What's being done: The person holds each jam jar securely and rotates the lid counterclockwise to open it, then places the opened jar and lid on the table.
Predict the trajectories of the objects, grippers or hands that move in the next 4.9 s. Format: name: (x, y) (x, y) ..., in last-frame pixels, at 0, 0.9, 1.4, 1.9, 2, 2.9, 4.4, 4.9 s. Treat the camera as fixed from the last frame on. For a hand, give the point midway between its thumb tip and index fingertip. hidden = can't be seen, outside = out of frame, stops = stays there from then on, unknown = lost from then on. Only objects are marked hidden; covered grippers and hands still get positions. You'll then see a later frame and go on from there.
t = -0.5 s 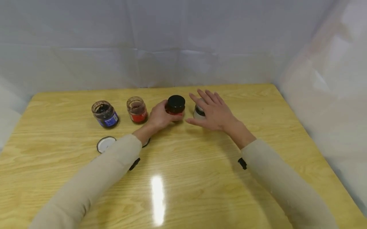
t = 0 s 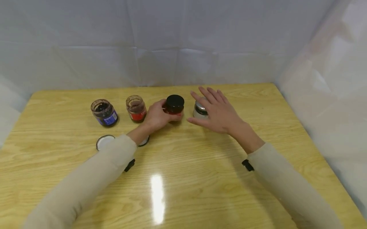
jam jar with crimson label: (174, 110) (166, 136) (155, 151) (144, 155) (143, 155) (144, 160) (145, 168) (145, 167)
deep black lid with printed rim: (175, 102) (169, 128) (159, 144) (152, 148) (152, 149) (158, 156) (162, 166) (161, 165)
left hand: (173, 110) (166, 136) (156, 150) (146, 153) (145, 154) (146, 160) (149, 167) (149, 167)
right hand: (186, 106) (179, 120) (173, 133) (163, 141) (161, 143) (148, 153) (153, 166) (150, 165)

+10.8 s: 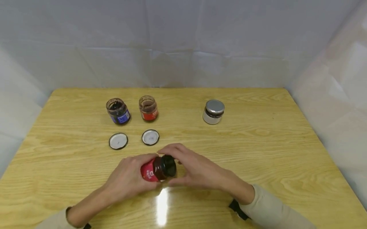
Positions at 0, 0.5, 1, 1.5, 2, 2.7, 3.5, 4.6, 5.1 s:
jam jar with crimson label: (153, 169) (154, 170) (154, 172) (153, 171) (153, 171) (155, 173) (153, 174) (155, 160) (157, 146)
deep black lid with printed rim: (169, 165) (170, 166) (170, 167) (170, 166) (169, 167) (171, 170) (172, 169) (179, 156) (187, 143)
left hand: (156, 169) (156, 169) (157, 170) (157, 170) (156, 171) (157, 173) (155, 173) (154, 159) (156, 145)
right hand: (158, 167) (160, 167) (159, 165) (159, 162) (158, 164) (161, 171) (162, 171) (171, 157) (179, 144)

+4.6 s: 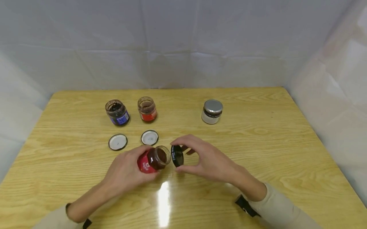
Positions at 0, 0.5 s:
jam jar with crimson label: (154, 160) (156, 146)
deep black lid with printed rim: (177, 156) (185, 143)
left hand: (153, 160) (155, 145)
right hand: (169, 156) (177, 143)

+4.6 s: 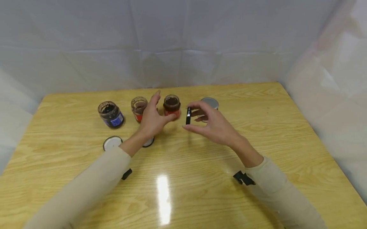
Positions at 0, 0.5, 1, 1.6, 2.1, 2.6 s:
deep black lid with printed rim: (188, 116) (189, 118) (187, 122) (184, 129) (179, 134) (176, 136)
left hand: (165, 103) (167, 110) (167, 123) (162, 134) (160, 137) (160, 141)
right hand: (181, 117) (183, 118) (180, 122) (179, 130) (174, 134) (172, 136)

